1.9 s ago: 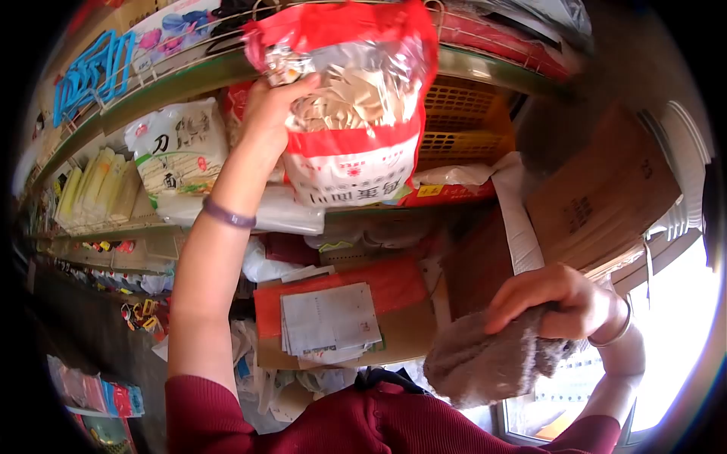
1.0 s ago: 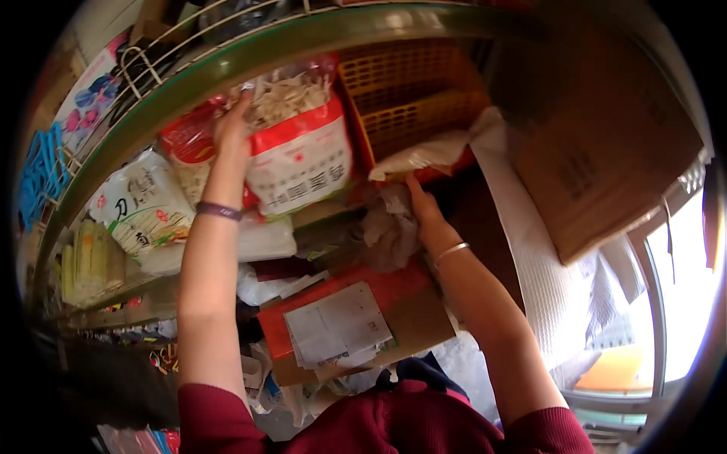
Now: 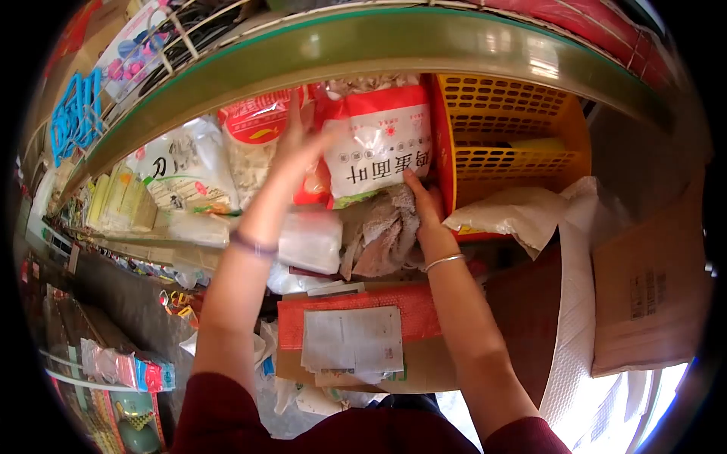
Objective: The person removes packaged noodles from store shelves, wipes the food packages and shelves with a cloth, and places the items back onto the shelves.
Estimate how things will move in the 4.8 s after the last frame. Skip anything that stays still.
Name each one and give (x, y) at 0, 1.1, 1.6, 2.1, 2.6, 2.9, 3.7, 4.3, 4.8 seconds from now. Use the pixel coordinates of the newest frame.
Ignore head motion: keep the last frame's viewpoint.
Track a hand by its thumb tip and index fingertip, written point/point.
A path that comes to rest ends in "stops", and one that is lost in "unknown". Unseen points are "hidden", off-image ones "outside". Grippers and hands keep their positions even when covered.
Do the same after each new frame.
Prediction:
red and white noodle bag with clear window: (375, 127) (365, 114) stops
grey-brown fluffy cloth: (383, 233) (376, 226) (255, 376) (235, 424) (231, 417) (226, 412) (232, 408) (260, 415) (337, 404)
bundle of clear plastic bags: (284, 236) (284, 236) (284, 236) (254, 218) (241, 229) (302, 325) (316, 362) stops
left hand: (348, 129)/(306, 97) (331, 301)/(319, 278) (232, 370)/(251, 355) (216, 425)/(223, 410) (210, 420)/(218, 406) (204, 415)/(213, 400) (214, 407)/(223, 396) (216, 420)/(227, 410) (242, 384)/(236, 362)
right hand: (405, 173)/(407, 173) (396, 172)/(398, 170) (240, 306)/(231, 274) (247, 247)/(237, 221) (272, 283)/(256, 252) (343, 352)/(326, 335) (241, 419)/(237, 396) (326, 408)/(287, 390) (326, 404)/(327, 376)

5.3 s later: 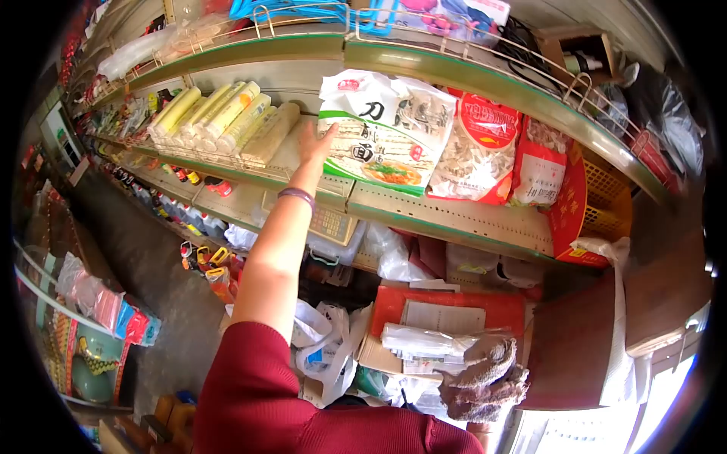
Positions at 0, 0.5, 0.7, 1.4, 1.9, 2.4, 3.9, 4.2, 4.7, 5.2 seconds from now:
grey-brown fluffy cloth: (485, 380) (454, 382) (457, 381) (458, 379) (481, 386) (509, 422) (512, 420) (518, 426) (513, 424) (506, 414)
white and green noodle bag: (384, 131) (375, 127) (370, 127) (378, 128) (331, 125) hidden (306, 120) stops
large red noodle bag with white back: (477, 148) (477, 148) (477, 148) (477, 148) (477, 148) (477, 148) (477, 148) (477, 148) (473, 156) (459, 172)
left hand: (333, 127)/(316, 122) (311, 119)/(310, 117) (270, 95)/(269, 91) (317, 85)/(315, 84) (285, 102)/(278, 88) (427, 93)/(437, 76) (456, 88)/(450, 73) (458, 83)/(450, 72) (457, 83)/(451, 76) (427, 126)/(420, 129)
right hand: (476, 362)/(497, 347) (446, 368)/(484, 355) (448, 375)/(489, 362) (440, 375)/(482, 357) (466, 384)/(494, 363) (505, 410)/(518, 395) (508, 410)/(522, 400) (510, 413)/(524, 403) (510, 413)/(525, 401) (497, 410)/(513, 395)

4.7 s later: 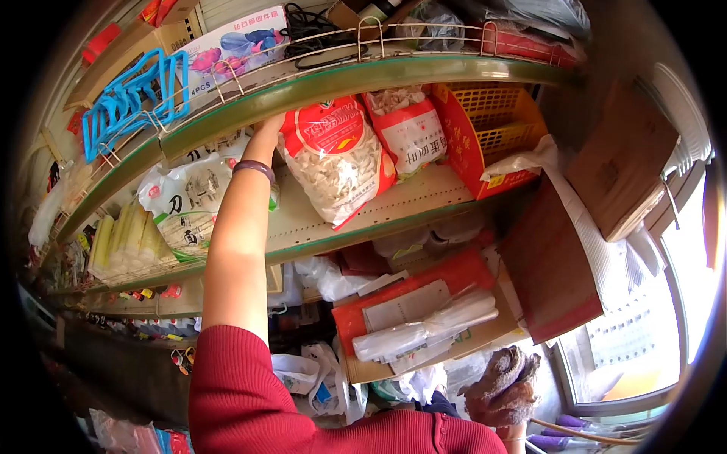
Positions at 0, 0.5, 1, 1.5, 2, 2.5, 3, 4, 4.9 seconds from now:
grey-brown fluffy cloth: (502, 387) (484, 384) (453, 388) (468, 385) (490, 356) (480, 333) (464, 332) (324, 388) (395, 335)
large red noodle bag with white back: (335, 157) (299, 191) (270, 220) (275, 218) (277, 239) (257, 327) (294, 397) (390, 411) (369, 443)
left hand: (285, 102)/(280, 98) (243, 173)/(241, 179) (191, 237)/(205, 244) (196, 241)/(196, 242) (177, 194)/(195, 182) (113, 238)/(131, 216) (165, 369)/(192, 358) (204, 393)/(233, 364) (274, 409)/(293, 376)
right hand: (491, 379)/(504, 360) (471, 384)/(482, 362) (441, 391)/(449, 366) (447, 390)/(453, 364) (475, 368)/(480, 340) (463, 353)/(466, 323) (372, 396)/(361, 364) (354, 399)/(317, 374) (358, 428)/(369, 402)

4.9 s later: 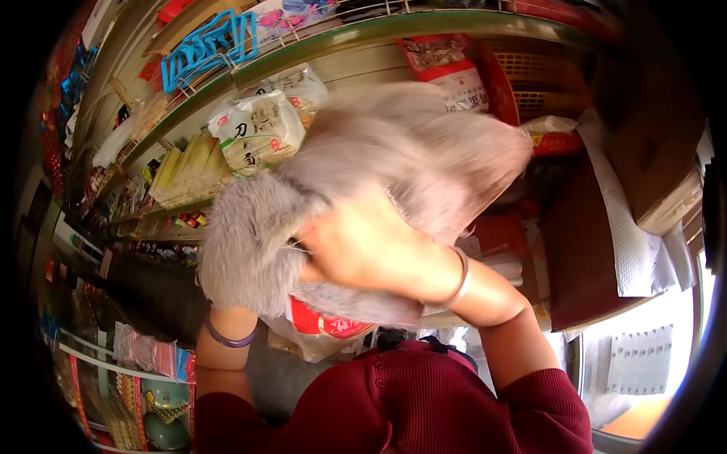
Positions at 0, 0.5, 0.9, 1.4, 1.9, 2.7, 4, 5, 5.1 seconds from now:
grey-brown fluffy cloth: (358, 182) (419, 204) (457, 186) (429, 250) (411, 268) (330, 262) (408, 276) (441, 183) (438, 193)
large red noodle bag with white back: (329, 318) (322, 263) (308, 248) (287, 239) (274, 231) (246, 169) (283, 164) (325, 229) (320, 231)
left hand: (253, 213)/(277, 193) (226, 202)/(247, 198) (181, 195)/(203, 188) (130, 193)/(162, 174) (137, 159)/(169, 142) (114, 99)/(158, 73) (122, 89)/(156, 66) (205, 146)/(220, 144) (219, 144)/(232, 145)
right hand: (311, 265)/(326, 237) (422, 194)/(426, 180) (416, 174)/(418, 153) (394, 240)/(396, 216) (382, 288)/(368, 248) (314, 282)/(319, 270) (418, 252)/(406, 242) (370, 201)/(365, 171) (371, 207)/(368, 174)

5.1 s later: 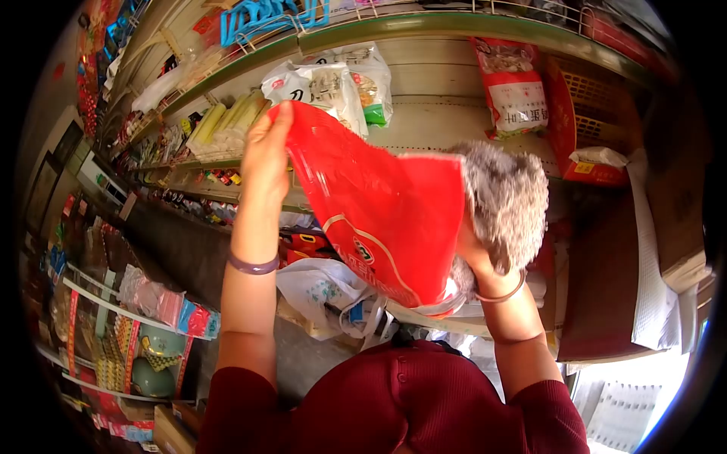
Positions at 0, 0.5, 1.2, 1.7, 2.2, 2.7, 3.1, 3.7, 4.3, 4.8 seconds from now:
grey-brown fluffy cloth: (505, 202) (342, 263) (408, 184) (364, 270) (388, 292) (396, 204) (416, 246) (406, 241) (400, 251) (326, 252)
large red noodle bag with white back: (381, 216) (291, 203) (281, 243) (283, 219) (289, 221) (311, 244) (277, 251) (252, 259) (243, 259) (178, 245)
left hand: (285, 103)/(299, 107) (268, 95)/(312, 75) (248, 78)/(275, 37) (236, 85)/(271, 41) (239, 88)/(278, 39) (248, 74)/(296, 62) (202, 54)/(206, 51) (133, 98)/(141, 88) (125, 116)/(125, 95) (106, 127)/(123, 86)
right hand: (437, 201)/(438, 167) (320, 234)/(302, 189) (353, 212)/(342, 168) (346, 264)/(331, 221) (353, 275)/(337, 234) (363, 210)/(347, 168) (404, 247)/(396, 232) (386, 260)/(371, 258) (379, 278)/(368, 271) (328, 330)/(309, 303)

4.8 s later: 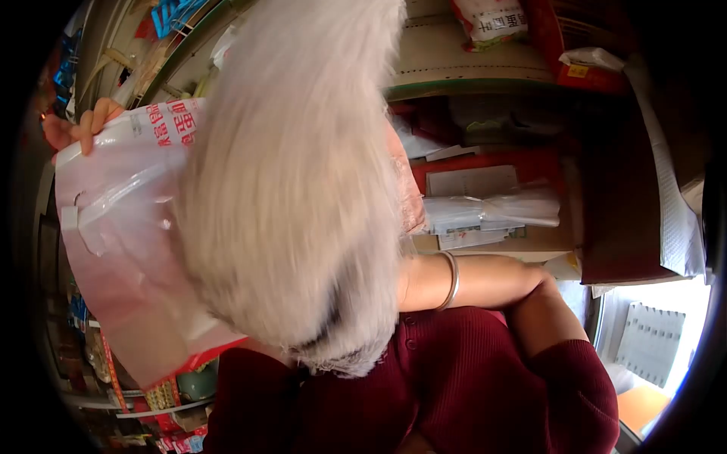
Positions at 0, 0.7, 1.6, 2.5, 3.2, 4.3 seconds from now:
grey-brown fluffy cloth: (295, 204) (355, 137) (408, 25) (381, 24) (436, 16) (476, 70)
large red noodle bag with white back: (148, 244) (195, 252) (253, 255) (272, 277) (268, 288) (257, 276)
left hand: (55, 165)/(54, 122) (64, 145)/(55, 143) (171, 215)/(179, 192) (180, 280)/(183, 261) (173, 298)/(175, 280) (172, 261)/(180, 246)
right hand: (318, 292)/(288, 266) (337, 122)/(319, 139) (378, 58)/(398, 55) (376, 36)/(376, 34) (424, 33)/(430, 32) (465, 71)/(469, 72)

